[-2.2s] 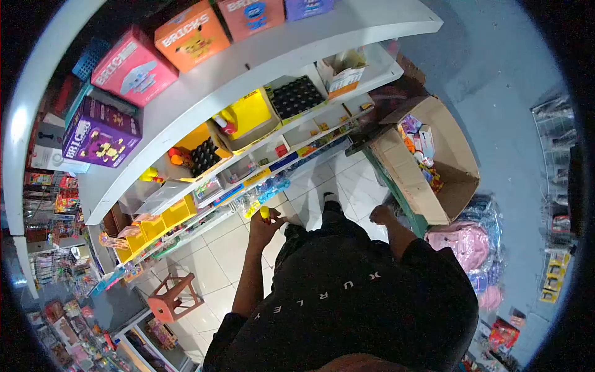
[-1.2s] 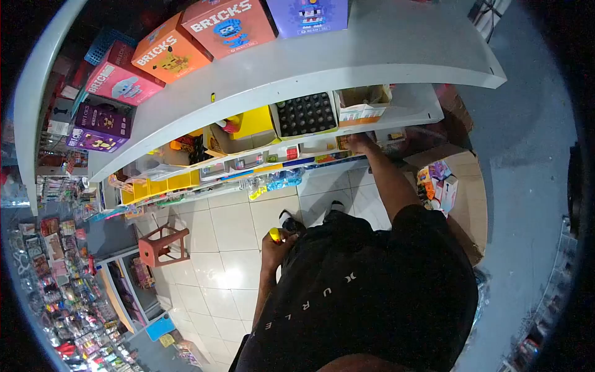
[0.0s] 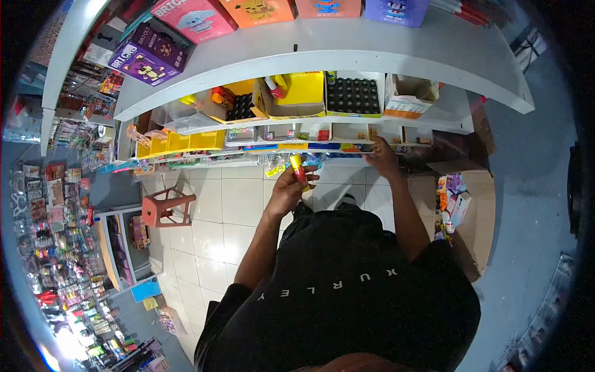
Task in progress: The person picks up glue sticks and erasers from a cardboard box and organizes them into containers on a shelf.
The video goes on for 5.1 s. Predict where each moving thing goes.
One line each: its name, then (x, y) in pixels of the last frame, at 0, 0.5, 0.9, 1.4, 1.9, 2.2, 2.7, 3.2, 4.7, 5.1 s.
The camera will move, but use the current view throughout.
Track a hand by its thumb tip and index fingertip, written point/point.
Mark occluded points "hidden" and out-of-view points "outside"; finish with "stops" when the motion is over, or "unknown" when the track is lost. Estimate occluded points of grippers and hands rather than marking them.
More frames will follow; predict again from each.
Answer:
yellow and red glue stick: (299, 172) (317, 171) (298, 182) (228, 134) (178, 115) (180, 110) (186, 108) (190, 105) hidden (196, 102)
left hand: (305, 182)/(305, 158) (311, 189)/(321, 165) (294, 193)/(303, 172) (229, 166)/(220, 145) (195, 151)/(170, 124) stops
right hand: (364, 157)/(372, 139) (326, 173)/(331, 160) (304, 173)/(307, 170) (241, 135)/(245, 126) (176, 116)/(180, 104) (176, 108)/(179, 96) (181, 101)/(184, 89) (187, 100)/(186, 86) (184, 114)/(189, 102) (189, 153)/(179, 136)

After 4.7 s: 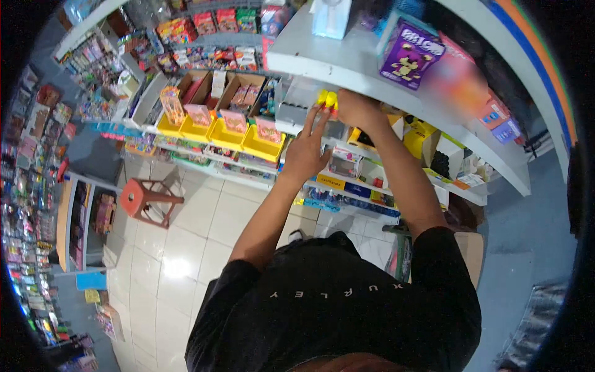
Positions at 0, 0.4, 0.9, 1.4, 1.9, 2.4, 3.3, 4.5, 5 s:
small purple box: hidden hidden hidden hidden (434, 257) (434, 257) (434, 257) (426, 260) (423, 265)
left hand: (329, 153)/(326, 112) (334, 153)/(332, 113) (355, 247)/(364, 235) (414, 247)/(419, 237) (448, 280)/(450, 272) (446, 278)/(448, 270) (428, 286)/(428, 278) (428, 279)/(425, 271) (427, 274)/(425, 266)
right hand: (341, 111)/(346, 103) (354, 154)/(352, 132) (379, 254)/(379, 243) (429, 267)/(431, 258) (446, 285)/(446, 280) (415, 296)/(414, 296) (449, 280)/(441, 279) (414, 277)/(417, 273) (424, 258)/(423, 257)

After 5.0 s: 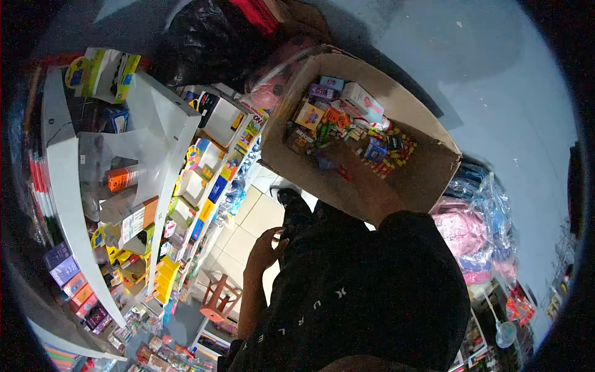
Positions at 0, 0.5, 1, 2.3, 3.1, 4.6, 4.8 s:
small purple box: (325, 163) (329, 170) (363, 186) hidden hidden hidden hidden
left hand: (287, 241)/(282, 229) (284, 231)/(280, 219) (282, 234)/(278, 221) (283, 251)/(279, 241) (285, 261)/(279, 249) (222, 278)/(228, 278) (222, 285)/(226, 286)
right hand: (320, 154)/(324, 144) (329, 172)/(337, 161) (349, 170)/(352, 156) (330, 134)/(342, 133) (353, 162)/(361, 156) (236, 294)/(227, 282) (234, 300)/(223, 289)

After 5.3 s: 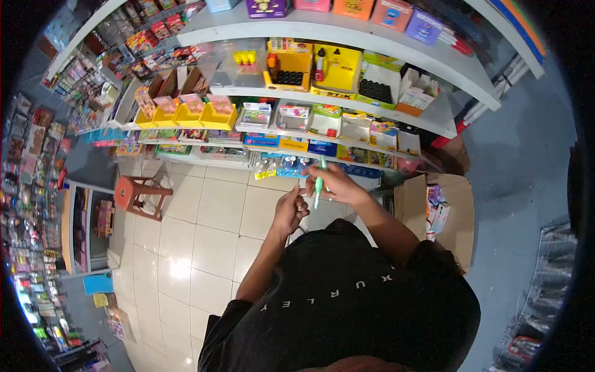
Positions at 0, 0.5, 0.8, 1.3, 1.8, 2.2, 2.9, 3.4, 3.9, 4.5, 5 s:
mint green glue pen: (324, 167) (335, 196) (340, 209) (346, 225) (411, 142) (444, 111) hidden hidden hidden hidden hidden
mint green glue pen: (318, 192) (313, 180) (309, 176) (318, 169) (345, 162) (342, 159) (349, 160) (391, 161) (438, 88) hidden hidden
small white eraser: hidden hidden hidden hidden hidden hidden hidden hidden hidden (347, 158) (325, 177)
small yellow and blue eraser: hidden hidden hidden hidden hidden hidden hidden hidden hidden (342, 162) (348, 185)
left hand: (295, 186)/(304, 195) (313, 196)/(310, 204) (310, 190)/(303, 201) (320, 184)/(315, 194) (346, 176)/(347, 181) (345, 173)/(347, 177) (352, 176)/(348, 183) (367, 191)/(360, 184) (362, 199)/(356, 196) (336, 147)/(351, 145) (348, 170)/(360, 170)
right hand: (311, 171)/(304, 177) (323, 164)/(315, 172) (342, 233)/(350, 229) (343, 232)/(349, 230) (419, 132)/(411, 132) (455, 115)/(451, 111) (408, 129)/(409, 124) (397, 157)/(393, 159) (449, 91)/(449, 87) (397, 146)/(400, 140) (359, 184)/(358, 174)

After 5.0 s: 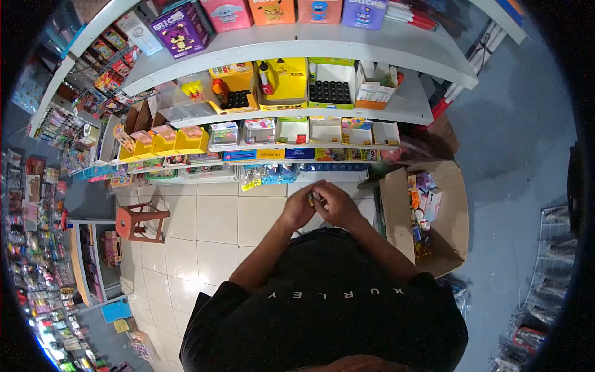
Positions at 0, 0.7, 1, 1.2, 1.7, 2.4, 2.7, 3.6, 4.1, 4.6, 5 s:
small white eraser: (284, 196) (262, 222) (253, 222) (250, 209) (283, 184) (254, 138) (255, 136) (250, 137) hidden hidden hidden
small yellow and blue eraser: (311, 200) (260, 224) (251, 225) (247, 216) (236, 188) (202, 195) (200, 207) (196, 209) (208, 174) (257, 166) (329, 193)
left hand: (308, 185)/(322, 182) (254, 212)/(267, 207) (243, 215)/(254, 207) (239, 207)/(248, 200) (228, 179)/(236, 173) (196, 188)/(200, 182) (193, 202)/(196, 195) (187, 201)/(193, 194) (199, 162)/(211, 154) (256, 155)/(271, 156) (274, 170)/(281, 167)
right hand: (317, 200)/(316, 189) (265, 229)/(258, 217) (254, 226)/(250, 217) (254, 212)/(250, 205) (280, 187)/(280, 184) (257, 138)/(254, 137) (258, 135)/(254, 134) (249, 140)/(250, 133) (246, 167)/(250, 164) (255, 175)/(261, 169) (320, 196)/(323, 194)

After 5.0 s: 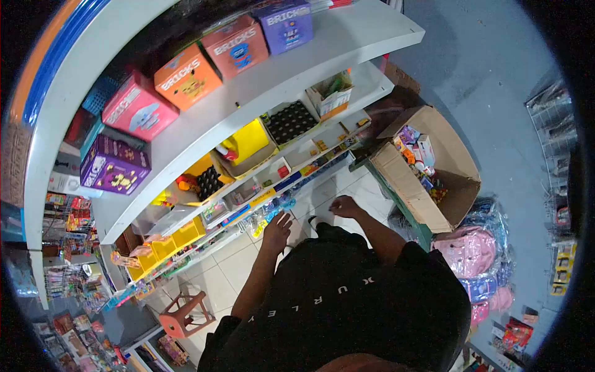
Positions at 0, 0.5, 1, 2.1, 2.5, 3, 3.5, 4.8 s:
left hand: (280, 219)/(283, 212) (268, 223)/(272, 217) (262, 242)/(267, 237) (275, 237)/(279, 231) (289, 214)/(289, 210) (330, 239)/(331, 233) (328, 236)/(328, 232) (387, 187)/(383, 189)
right hand: (331, 212)/(333, 209) (330, 146)/(329, 144) (317, 136)/(314, 132) (326, 162)/(324, 155) (327, 220)/(325, 215) (351, 250)/(350, 245) (351, 249)/(351, 244) (417, 201)/(418, 204)

